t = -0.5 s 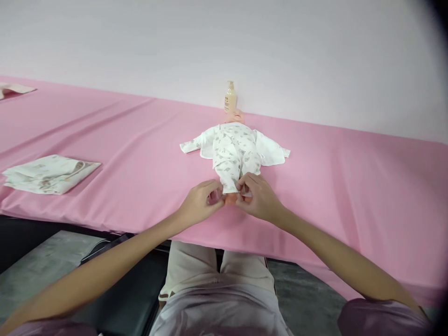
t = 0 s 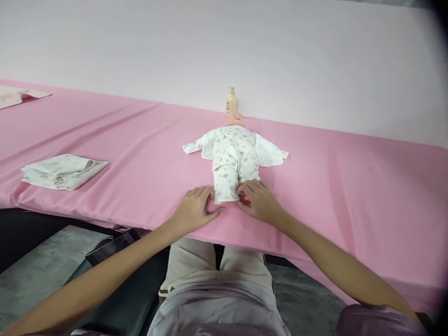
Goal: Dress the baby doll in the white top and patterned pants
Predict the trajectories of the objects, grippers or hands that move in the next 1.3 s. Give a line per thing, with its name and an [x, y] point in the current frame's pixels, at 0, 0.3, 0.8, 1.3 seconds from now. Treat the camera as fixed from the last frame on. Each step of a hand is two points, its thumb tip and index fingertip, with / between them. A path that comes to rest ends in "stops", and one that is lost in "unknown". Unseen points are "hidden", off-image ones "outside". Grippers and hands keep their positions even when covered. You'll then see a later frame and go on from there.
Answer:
left hand: [220, 206]/[210, 203] [214, 205]/[212, 207] [232, 210]/[226, 200] [241, 192]/[240, 192]
right hand: [239, 199]/[241, 199] [238, 204]/[241, 207] [263, 192]/[266, 191] [260, 194]/[261, 194]

